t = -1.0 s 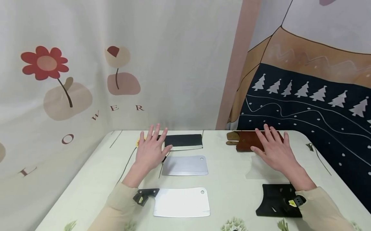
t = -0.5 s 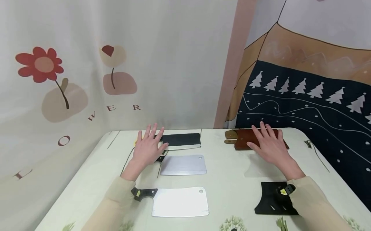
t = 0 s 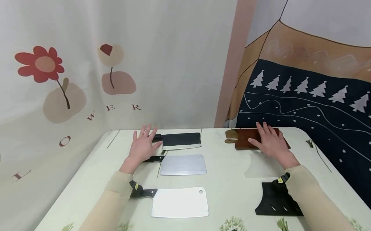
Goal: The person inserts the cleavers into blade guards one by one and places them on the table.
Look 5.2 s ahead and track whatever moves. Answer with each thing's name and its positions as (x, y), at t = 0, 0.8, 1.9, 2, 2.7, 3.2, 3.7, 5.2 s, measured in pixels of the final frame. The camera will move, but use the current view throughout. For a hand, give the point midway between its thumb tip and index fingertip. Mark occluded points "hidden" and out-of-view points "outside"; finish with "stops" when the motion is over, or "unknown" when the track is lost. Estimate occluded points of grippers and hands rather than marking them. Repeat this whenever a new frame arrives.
black-bladed cleaver: (177, 140) (177, 140) (176, 140) (176, 140) (176, 140) (177, 140) (178, 139) (187, 136)
brown leather blade sheath: (255, 138) (255, 138) (255, 139) (255, 139) (254, 140) (254, 139) (253, 139) (243, 137)
left hand: (153, 136) (152, 137) (152, 136) (152, 137) (152, 138) (153, 138) (153, 137) (161, 134)
right hand: (249, 132) (249, 136) (250, 140) (250, 140) (250, 141) (250, 141) (249, 141) (237, 138)

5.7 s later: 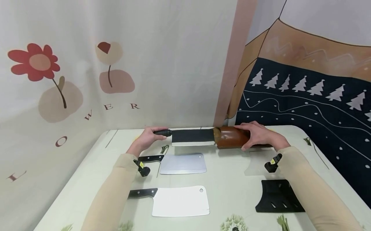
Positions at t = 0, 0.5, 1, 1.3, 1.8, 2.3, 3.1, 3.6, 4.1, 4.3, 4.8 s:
black-bladed cleaver: (188, 136) (191, 137) (195, 136) (196, 135) (196, 135) (197, 134) (196, 132) (195, 131) (194, 132) stops
brown leather blade sheath: (239, 137) (237, 138) (235, 137) (232, 137) (229, 136) (224, 137) stops
left hand: (162, 133) (165, 133) (171, 133) (173, 132) (180, 132) (185, 131) (191, 131) (190, 131) (189, 132) (189, 133) (184, 134)
right hand: (233, 138) (231, 138) (228, 138) (226, 137) (223, 137) (218, 137) (217, 136) (214, 136) (213, 137) (213, 138) (218, 134)

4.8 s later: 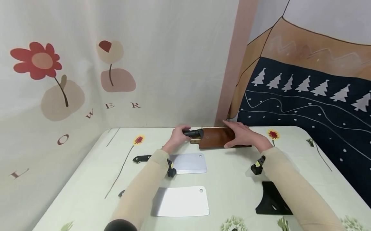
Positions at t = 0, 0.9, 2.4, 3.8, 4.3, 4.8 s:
smaller steel cleaver with black handle: (182, 163) (182, 163) (182, 163) (176, 166) stops
translucent white blade guard: (252, 164) (252, 164) (252, 164) (276, 169) (274, 170) (273, 166)
left hand: (185, 134) (161, 143) (138, 154) (142, 159) stops
right hand: (220, 134) (246, 143) (266, 163) stops

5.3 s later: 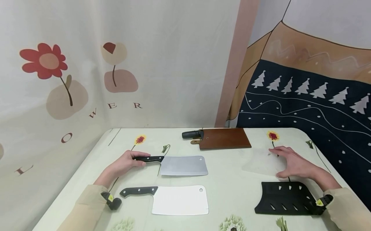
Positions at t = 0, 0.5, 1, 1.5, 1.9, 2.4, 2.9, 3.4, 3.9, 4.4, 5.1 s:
smaller steel cleaver with black handle: (177, 165) (178, 162) (186, 152) (189, 147) (190, 144) (190, 145) (190, 145) (191, 144) (192, 154) (191, 160) (202, 156)
translucent white blade guard: (269, 162) (266, 160) (254, 156) (245, 157) (242, 157) (240, 158) (240, 155) (241, 154) (242, 154) (239, 159) (236, 155)
left hand: (142, 161) (143, 158) (150, 150) (152, 147) (153, 146) (153, 146) (154, 148) (153, 148) (155, 153) (157, 155) (166, 153)
right hand: (268, 164) (263, 160) (251, 157) (242, 157) (238, 158) (237, 158) (236, 156) (239, 153) (240, 155) (238, 158) (235, 154)

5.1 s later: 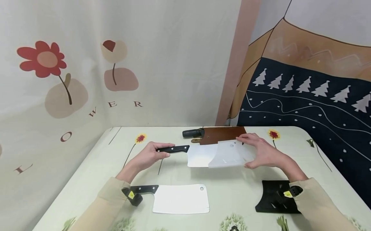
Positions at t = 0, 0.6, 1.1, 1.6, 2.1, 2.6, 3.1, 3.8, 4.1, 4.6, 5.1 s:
smaller steel cleaver with black handle: (203, 155) (206, 153) (207, 154) (217, 155) (220, 155) (222, 158) stops
translucent white blade guard: (237, 153) (236, 152) (237, 153) (231, 155) (233, 156) (234, 159) (238, 162) (235, 160) stops
left hand: (167, 152) (169, 150) (170, 151) (180, 151) (184, 152) (185, 155) (179, 155) (176, 155) (176, 156) (168, 154) (153, 164)
right hand: (236, 153) (236, 152) (236, 152) (229, 153) (231, 155) (232, 159) (235, 161) (232, 160) (232, 160) (237, 157) (259, 162)

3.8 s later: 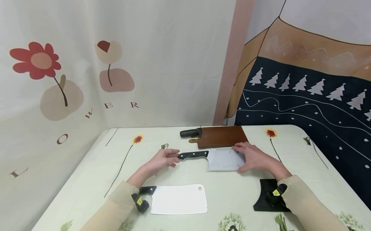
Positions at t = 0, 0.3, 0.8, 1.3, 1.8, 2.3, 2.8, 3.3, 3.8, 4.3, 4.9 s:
large steel cleaver with black handle: (172, 198) (172, 198) (172, 198) (172, 198) (172, 198) (172, 198) (172, 199) (174, 200) (176, 199) (176, 196) (180, 186)
black plastic blade guard: (271, 196) (271, 196) (271, 196) (271, 196) (271, 196) (271, 196) (287, 203) (290, 205) (290, 206) (285, 201) (280, 198)
left hand: (173, 156) (173, 157) (165, 155) (151, 166) (134, 180) (131, 189) (130, 192) (134, 193) (135, 191) (134, 189) (138, 182)
right hand: (230, 160) (229, 159) (235, 157) (256, 161) (278, 177) (276, 188) (274, 195) (276, 196) (275, 197) (271, 192) (267, 188)

